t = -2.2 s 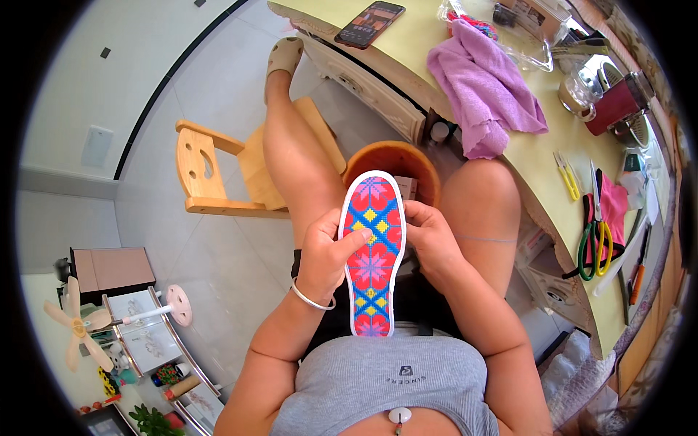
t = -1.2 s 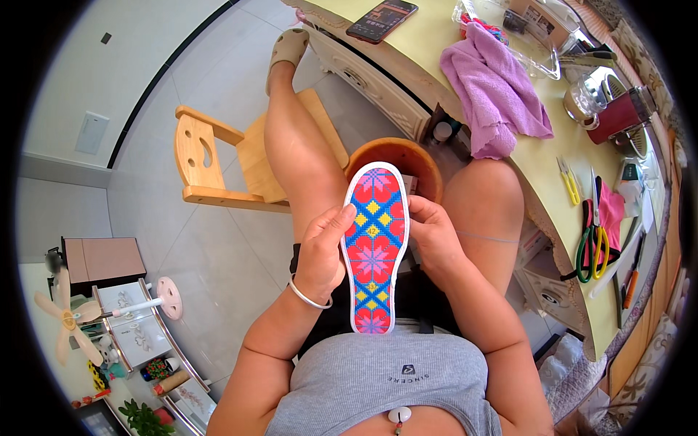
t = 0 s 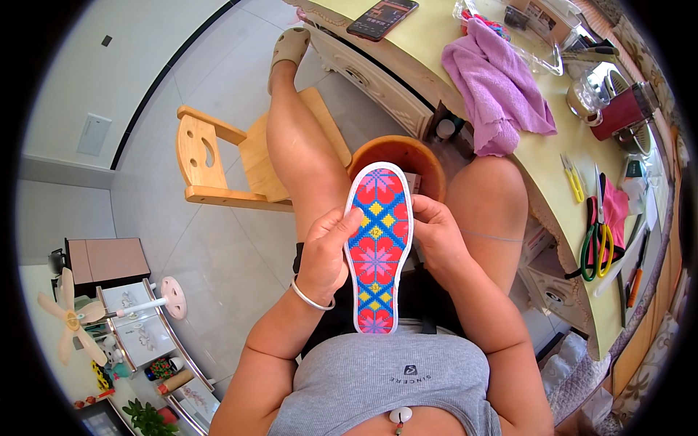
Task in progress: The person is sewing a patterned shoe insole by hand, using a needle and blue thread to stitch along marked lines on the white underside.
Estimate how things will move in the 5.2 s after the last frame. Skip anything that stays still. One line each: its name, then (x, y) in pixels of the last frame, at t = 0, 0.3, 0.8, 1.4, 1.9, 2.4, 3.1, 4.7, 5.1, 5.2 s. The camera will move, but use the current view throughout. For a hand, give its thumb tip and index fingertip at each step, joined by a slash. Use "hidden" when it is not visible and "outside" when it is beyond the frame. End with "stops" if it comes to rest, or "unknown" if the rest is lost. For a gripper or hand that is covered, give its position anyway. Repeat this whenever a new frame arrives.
patterned shoe insole: (376, 246) (375, 247) (377, 248) (331, 276) (327, 278) (328, 278) (349, 255) (307, 204) (258, 197) (311, 209)
needle with blue thread: hidden hidden hidden (338, 259) (340, 257) (340, 255) (358, 239) (547, 208) (644, 228) (627, 224)
left hand: (355, 211)/(373, 208) (369, 222)/(374, 211) (370, 224)/(375, 213) (321, 231)/(331, 255) (329, 234)/(335, 254) (335, 235)/(338, 252) (343, 232)/(348, 237) (292, 189)/(288, 190) (243, 177)/(240, 175) (286, 184)/(284, 181)
right hand: (396, 216)/(391, 209) (397, 217)/(394, 211) (399, 218)/(397, 216) (367, 264)/(361, 253) (365, 264)/(358, 252) (365, 265)/(364, 257) (376, 244)/(375, 236) (595, 211)/(600, 195) (655, 230)/(657, 221) (639, 217)/(641, 203)

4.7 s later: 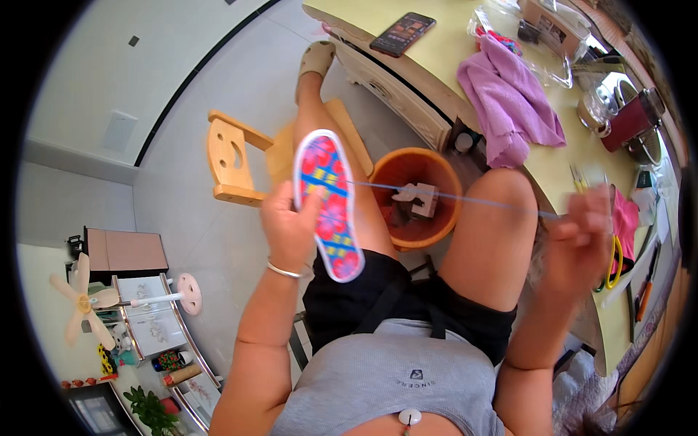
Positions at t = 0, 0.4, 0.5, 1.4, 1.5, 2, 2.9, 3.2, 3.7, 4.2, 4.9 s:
patterned shoe insole: (328, 206) (283, 198) (331, 211) (388, 241) (388, 241) (388, 235) (393, 244) (409, 270) (224, 220) (341, 248) (341, 251)
needle with blue thread: (552, 216) (654, 240) (636, 234) (405, 217) (404, 217) (402, 221) (430, 225) (428, 205) (634, 252) (373, 223) (362, 226)
left hand: (316, 191)/(312, 193) (270, 178)/(268, 176) (310, 186)/(308, 184) (383, 223)/(377, 214) (383, 222)/(377, 213) (385, 226)/(375, 223) (383, 234)/(386, 203) (397, 258)/(407, 230) (200, 190)/(206, 188) (335, 202)/(349, 217) (354, 224)/(351, 227)
right hand: (598, 217)/(603, 202) (665, 241)/(666, 232) (647, 227)/(649, 213) (415, 227)/(417, 218) (415, 226)/(418, 218) (408, 236)/(414, 223) (417, 223)/(412, 222) (440, 201)/(437, 203) (653, 240)/(655, 231) (400, 223)/(401, 218) (374, 229)/(382, 228)

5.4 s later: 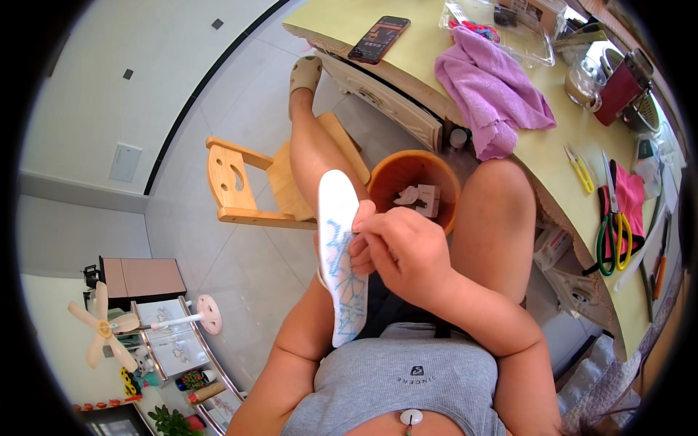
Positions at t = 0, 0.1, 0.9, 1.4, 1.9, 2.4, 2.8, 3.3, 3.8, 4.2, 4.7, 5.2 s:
patterned shoe insole: (342, 258) (361, 245) (372, 257) (368, 254) (377, 259) (240, 229) (339, 242) (366, 249) (368, 249) (376, 243) (364, 239) (376, 261)
needle with blue thread: (356, 232) (379, 221) (378, 219) (377, 218) (380, 222) (665, 211) (604, 213) (381, 219) (381, 222) (378, 226) (407, 211) (435, 185)
left hand: (343, 224)/(354, 227) (353, 215)/(363, 204) (376, 225)/(376, 210) (372, 236)/(370, 215) (382, 234)/(382, 216) (236, 212)/(233, 203) (328, 216)/(323, 205) (365, 228)/(355, 216) (369, 229)/(357, 218) (374, 235)/(364, 221) (361, 235)/(355, 220) (367, 246)/(366, 218)
right hand: (373, 229)/(374, 225) (387, 219)/(388, 215) (393, 219)/(384, 210) (399, 223)/(390, 212) (392, 236)/(389, 227) (680, 205)/(679, 190) (508, 185)/(509, 178) (393, 228)/(395, 222) (391, 230)/(396, 225) (391, 234)/(390, 228) (408, 218)/(411, 207) (452, 175)/(448, 172)

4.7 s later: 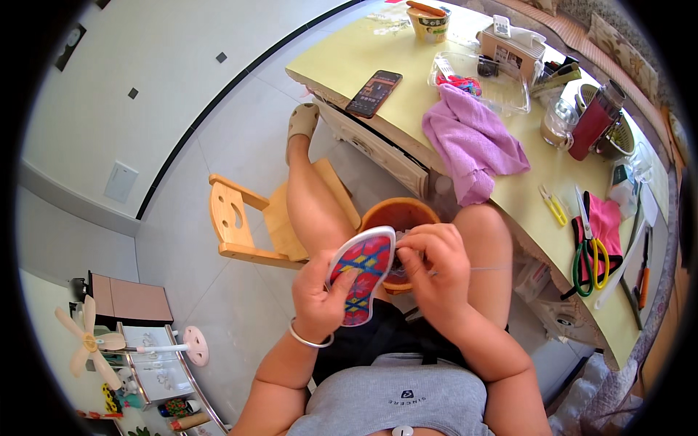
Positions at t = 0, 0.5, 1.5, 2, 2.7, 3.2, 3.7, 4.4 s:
patterned shoe insole: (361, 275) (371, 293) (372, 285) (363, 284) (342, 303) (346, 300) (376, 289) (352, 300)
needle with blue thread: (398, 251) (423, 228) (408, 251) (382, 263) (349, 274) (352, 273) (354, 275) (357, 277)
left hand: (358, 271)/(353, 258) (363, 281)/(363, 257) (368, 264)/(366, 251) (353, 263)/(361, 256) (344, 267)/(351, 273) (337, 268)/(349, 270) (372, 268)/(374, 251) (344, 274)/(352, 277)
right hand: (399, 257)/(402, 247) (438, 219)/(435, 217) (417, 249)/(412, 246) (396, 263)/(396, 259) (366, 280)/(365, 272) (370, 274)/(367, 268) (386, 259)/(378, 250) (364, 277)/(369, 274)

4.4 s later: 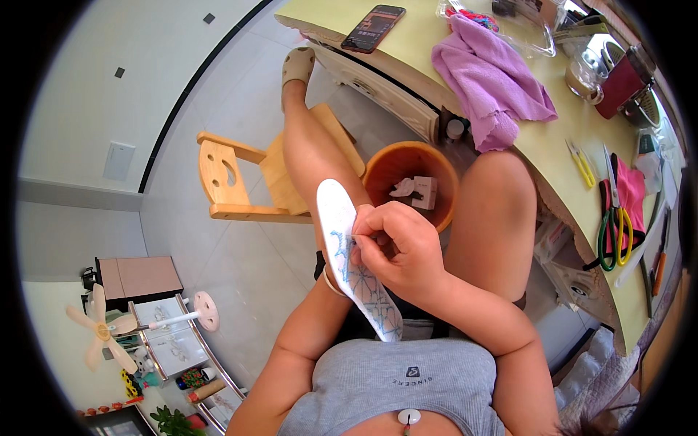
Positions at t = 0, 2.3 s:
patterned shoe insole: (351, 264) (322, 241)
left hand: (340, 234)/(351, 236) (311, 214)/(308, 199)
right hand: (363, 237)/(369, 235) (596, 173)/(594, 153)

